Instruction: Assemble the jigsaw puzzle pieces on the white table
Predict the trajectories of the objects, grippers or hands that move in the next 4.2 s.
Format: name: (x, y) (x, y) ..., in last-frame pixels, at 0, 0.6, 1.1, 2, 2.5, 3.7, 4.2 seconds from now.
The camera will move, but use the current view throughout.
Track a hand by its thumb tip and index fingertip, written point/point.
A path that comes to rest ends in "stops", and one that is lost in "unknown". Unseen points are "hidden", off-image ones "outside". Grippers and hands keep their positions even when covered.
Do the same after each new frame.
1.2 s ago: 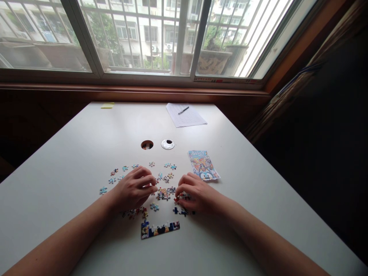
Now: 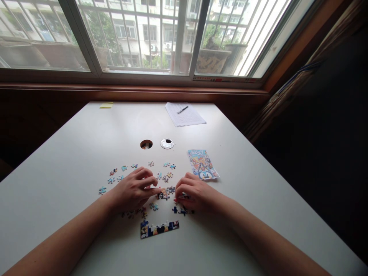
small jigsaw puzzle piece: (176, 199) (178, 197) (179, 188) (170, 190) (170, 189) (163, 185) (159, 191)
left hand: (152, 190)/(165, 191) (152, 191)/(167, 191) (151, 187)/(162, 187) (169, 194)/(166, 195) (167, 189)/(167, 191) (162, 185)/(159, 187) (157, 191)/(152, 192)
right hand: (178, 200)/(177, 199) (182, 196)/(179, 196) (182, 189)/(180, 187) (179, 193)/(175, 192) (174, 191)/(174, 190) (174, 192)/(170, 187) (174, 199)/(168, 196)

